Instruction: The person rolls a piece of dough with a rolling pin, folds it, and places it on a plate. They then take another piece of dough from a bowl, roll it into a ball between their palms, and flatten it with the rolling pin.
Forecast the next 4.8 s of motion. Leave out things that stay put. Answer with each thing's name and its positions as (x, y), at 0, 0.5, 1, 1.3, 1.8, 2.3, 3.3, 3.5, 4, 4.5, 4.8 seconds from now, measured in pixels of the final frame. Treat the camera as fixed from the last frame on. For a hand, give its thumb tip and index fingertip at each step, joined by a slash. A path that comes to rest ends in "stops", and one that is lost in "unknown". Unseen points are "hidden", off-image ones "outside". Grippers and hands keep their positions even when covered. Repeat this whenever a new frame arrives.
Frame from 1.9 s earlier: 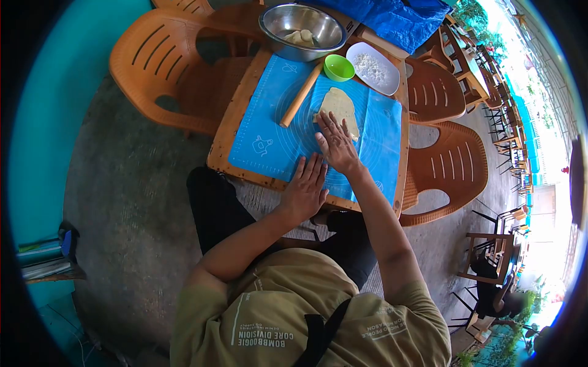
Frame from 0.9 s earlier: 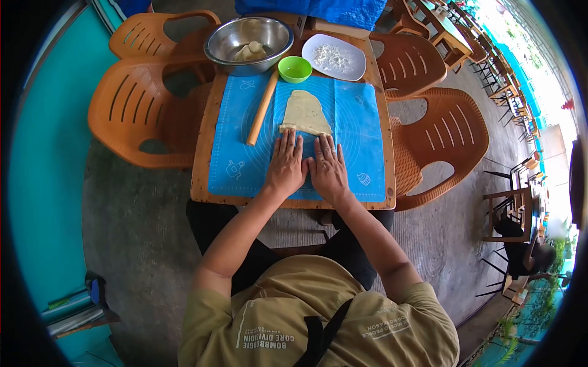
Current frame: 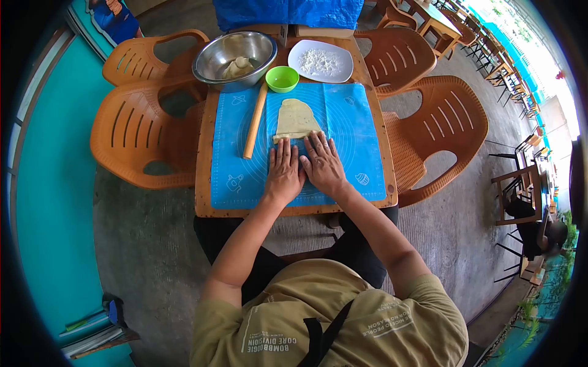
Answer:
left hand: (302, 165)/(293, 144) (302, 165)/(293, 142) (302, 166)/(292, 143) (302, 172)/(290, 152) (302, 175)/(287, 154) stops
right hand: (303, 154)/(308, 135) (298, 152)/(300, 133) (294, 146)/(296, 128) (286, 156)/(283, 140) (282, 156)/(279, 138) (281, 141)/(278, 125) (294, 139)/(295, 121) (293, 144)/(293, 126) (282, 137)/(283, 118) (284, 144)/(280, 132) (284, 136)/(280, 122)

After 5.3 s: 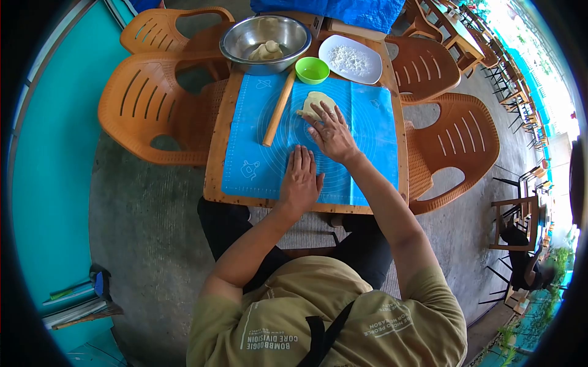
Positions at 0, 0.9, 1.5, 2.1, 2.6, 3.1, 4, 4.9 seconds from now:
right hand: (309, 127)/(305, 114) (314, 127)/(310, 116) (327, 138)/(331, 121) (325, 132)/(332, 114) (317, 129)/(324, 112) (305, 127)/(308, 106) (302, 123)/(308, 103) (308, 108)/(314, 91)

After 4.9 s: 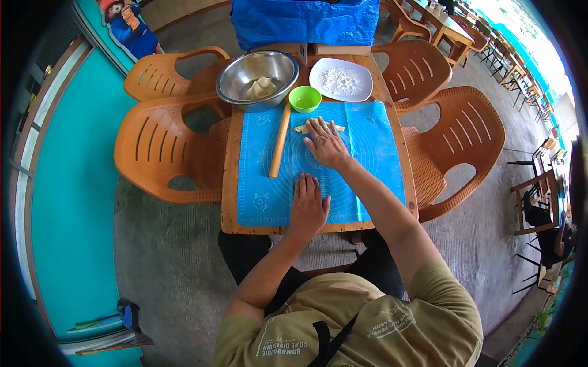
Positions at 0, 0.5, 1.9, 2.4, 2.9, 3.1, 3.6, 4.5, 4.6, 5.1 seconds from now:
left hand: (328, 195)/(313, 177) (328, 194)/(313, 176) (328, 195)/(313, 177) (328, 195)/(313, 177) (326, 190)/(314, 176) (317, 153)/(308, 143) (311, 125)/(307, 112) (309, 125)/(308, 117) (309, 125)/(308, 118) (309, 126)/(310, 112)
right hand: (305, 136)/(309, 119) (310, 146)/(314, 128) (311, 136)/(312, 123) (320, 125)/(321, 112) (332, 123)/(331, 106) (334, 121)/(331, 107) (333, 119)/(330, 109) (323, 129)/(327, 118) (322, 126)/(325, 114) (319, 125)/(322, 118)

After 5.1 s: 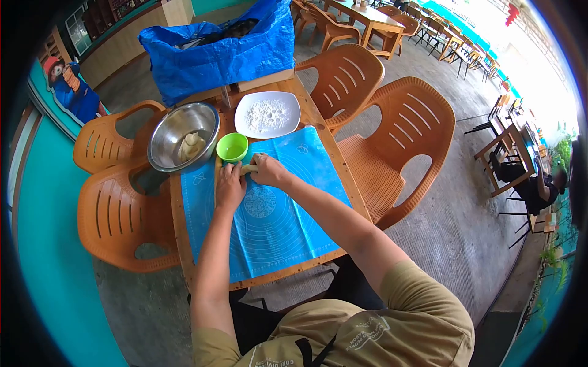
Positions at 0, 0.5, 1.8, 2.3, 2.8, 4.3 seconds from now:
pale dough piece (sheet / roll): (248, 169) (245, 170) (240, 171) (240, 174) (258, 209) (280, 239)
left hand: (242, 174)/(239, 161) (242, 174)/(239, 166) (239, 173)/(232, 164) (238, 179)/(231, 168) (248, 202)/(249, 212) (269, 245)/(265, 228)
right hand: (251, 172)/(253, 163) (247, 173)/(242, 169) (240, 175)/(237, 162) (249, 169)/(247, 159) (259, 200)/(258, 201) (274, 233)/(281, 240)

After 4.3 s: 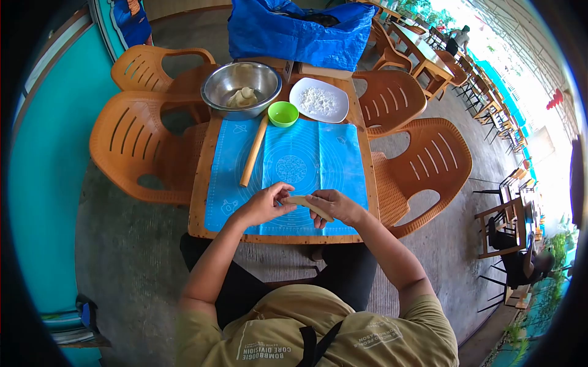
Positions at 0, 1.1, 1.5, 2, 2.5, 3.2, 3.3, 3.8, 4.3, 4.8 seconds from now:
pale dough piece (sheet / roll): (306, 203) (320, 179) (343, 104) (329, 87) (327, 91) stops
left hand: (294, 205)/(295, 190) (276, 192)/(278, 179) (211, 197)/(213, 188) (198, 197)/(201, 192) (200, 194)/(202, 188) (205, 199)/(206, 191) (210, 200)/(212, 192) (213, 206)/(215, 199) (204, 185)/(206, 176) (207, 192)/(209, 184)
right hand: (307, 193)/(306, 205) (318, 174)/(317, 176) (338, 99)/(341, 99) (323, 85)/(328, 81) (326, 91)/(329, 84) (325, 87)/(327, 85) (318, 84)/(320, 81) (243, 99)/(233, 87) (245, 88)/(247, 84) (241, 96)/(248, 90)

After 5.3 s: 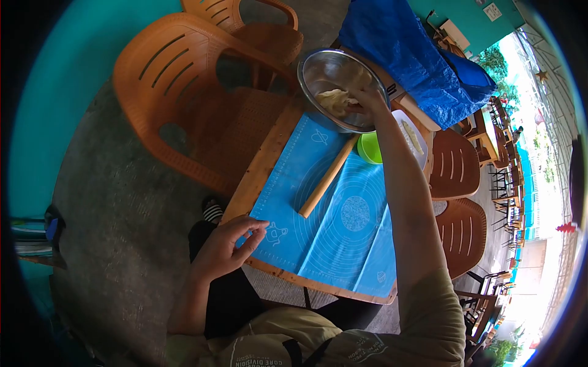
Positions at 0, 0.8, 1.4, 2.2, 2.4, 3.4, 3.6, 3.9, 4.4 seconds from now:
small dough lump: hidden hidden (352, 95) (363, 83) (345, 174) hidden hidden hidden hidden
left hand: (264, 235)/(267, 222) (262, 241)/(266, 229) (265, 243)/(271, 230) (265, 244)/(272, 229) (273, 217)/(291, 202) (354, 289)/(374, 248) (348, 289)/(373, 263) (349, 295)/(372, 269) (334, 288)/(367, 262)
right hand: (345, 87)/(347, 88) (341, 93)/(347, 93) (349, 81)/(349, 83) (368, 76)/(367, 69) (353, 156)/(341, 144) (348, 333)/(376, 298) (361, 299)/(387, 263) (359, 305)/(380, 269) (328, 329)/(352, 290)

